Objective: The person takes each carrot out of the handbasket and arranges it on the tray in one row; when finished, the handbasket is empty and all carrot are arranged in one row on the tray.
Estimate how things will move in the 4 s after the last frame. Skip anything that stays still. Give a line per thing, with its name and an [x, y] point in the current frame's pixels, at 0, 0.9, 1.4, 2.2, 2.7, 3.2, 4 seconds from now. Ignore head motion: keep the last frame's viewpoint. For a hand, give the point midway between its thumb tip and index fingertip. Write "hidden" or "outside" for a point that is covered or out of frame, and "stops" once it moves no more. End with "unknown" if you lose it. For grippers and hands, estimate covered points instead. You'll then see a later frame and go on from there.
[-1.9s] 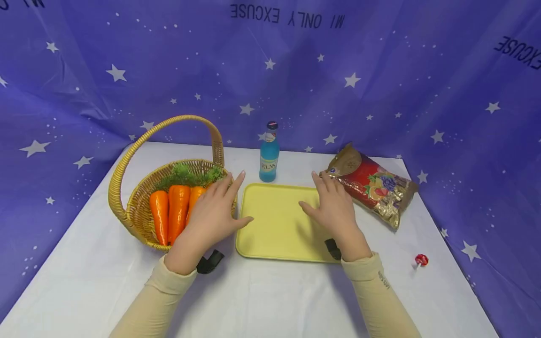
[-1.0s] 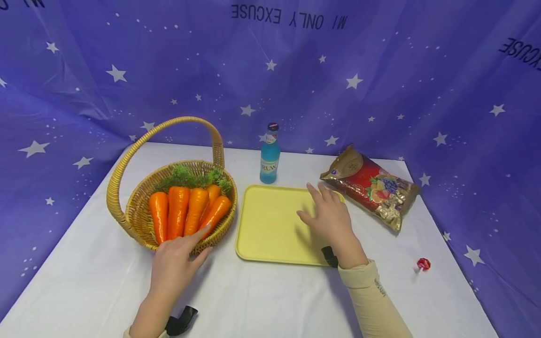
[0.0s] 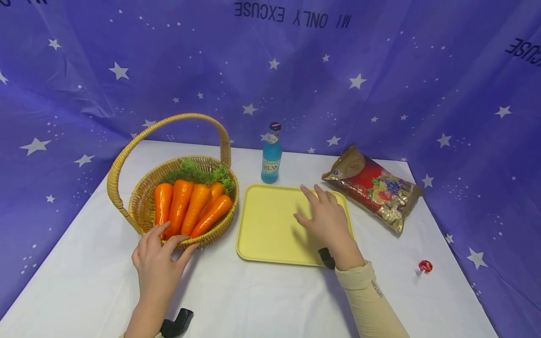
orange carrot with green top: [197, 205] [197, 205] [192, 209] [196, 203] [215, 196] [253, 200] [248, 225]
right hand: [297, 201] [221, 193] [192, 189] [194, 185] [221, 172] [257, 180] [243, 203]

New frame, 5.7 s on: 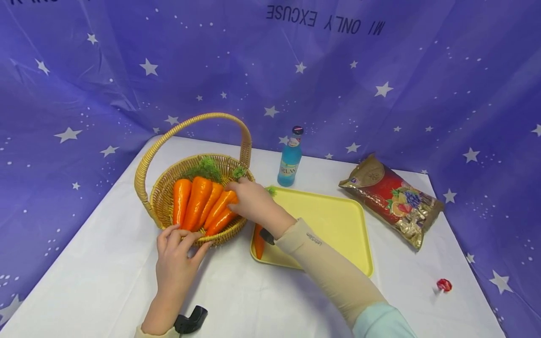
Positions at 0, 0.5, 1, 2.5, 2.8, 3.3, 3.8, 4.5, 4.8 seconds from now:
orange carrot with green top: [222, 220] [221, 221] [220, 220] [285, 222] [282, 226] [278, 230] [282, 234] [286, 244] [286, 244]
right hand: [224, 199] [229, 203] [226, 203] [285, 207] [279, 209] [272, 211] [269, 208] [236, 188] [232, 188]

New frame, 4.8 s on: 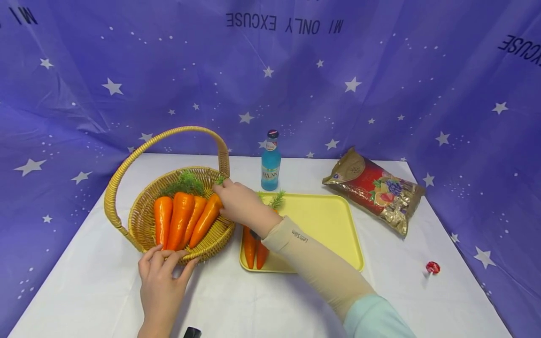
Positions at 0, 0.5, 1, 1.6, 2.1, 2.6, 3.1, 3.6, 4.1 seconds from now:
orange carrot with green top: [206, 219] [203, 222] [203, 224] [205, 225] [206, 226] [202, 221] [216, 214] [259, 221] [284, 236]
right hand: [214, 199] [207, 199] [206, 202] [205, 201] [207, 201] [207, 196] [225, 191] [265, 203] [287, 217]

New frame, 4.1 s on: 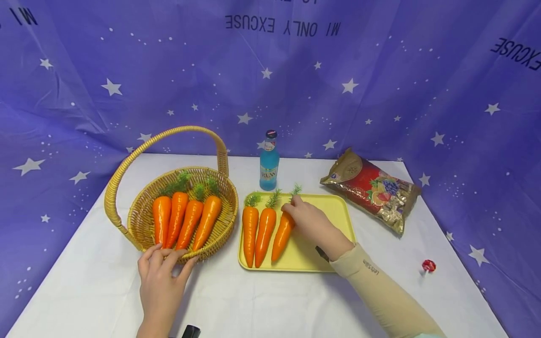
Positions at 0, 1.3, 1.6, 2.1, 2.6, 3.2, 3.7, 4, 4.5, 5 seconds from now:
right hand: [286, 216] [277, 217] [265, 212] [225, 204] [202, 205] [206, 206] [204, 205] [203, 204] [206, 200] [209, 196]

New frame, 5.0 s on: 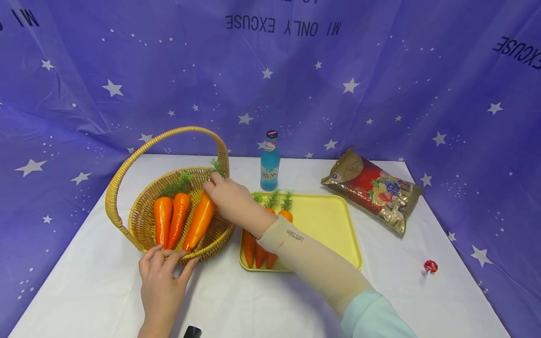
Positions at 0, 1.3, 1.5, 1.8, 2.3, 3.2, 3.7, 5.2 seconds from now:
orange carrot with green top: [200, 220] [296, 228] [298, 234] [296, 239] [298, 240] [300, 225] stops
right hand: [209, 196] [302, 213] [302, 217] [298, 219] [296, 218] [286, 204] [247, 197] [195, 211]

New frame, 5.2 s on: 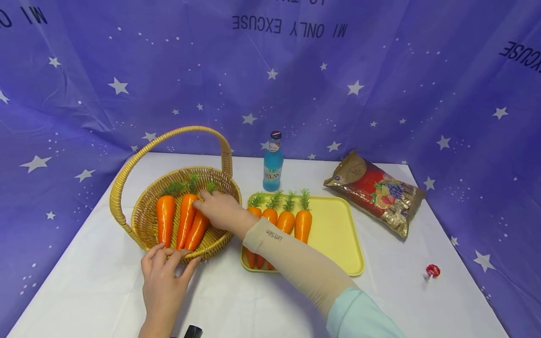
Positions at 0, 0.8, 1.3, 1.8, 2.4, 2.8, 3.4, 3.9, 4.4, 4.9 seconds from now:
orange carrot with green top: [198, 229] [197, 231] [197, 230] [199, 223] [218, 214] [270, 204] [316, 235] [312, 238] [306, 237] [306, 237]
right hand: [198, 210] [199, 211] [198, 210] [203, 201] [229, 192] [281, 189] [322, 218] [318, 220] [318, 214] [276, 196]

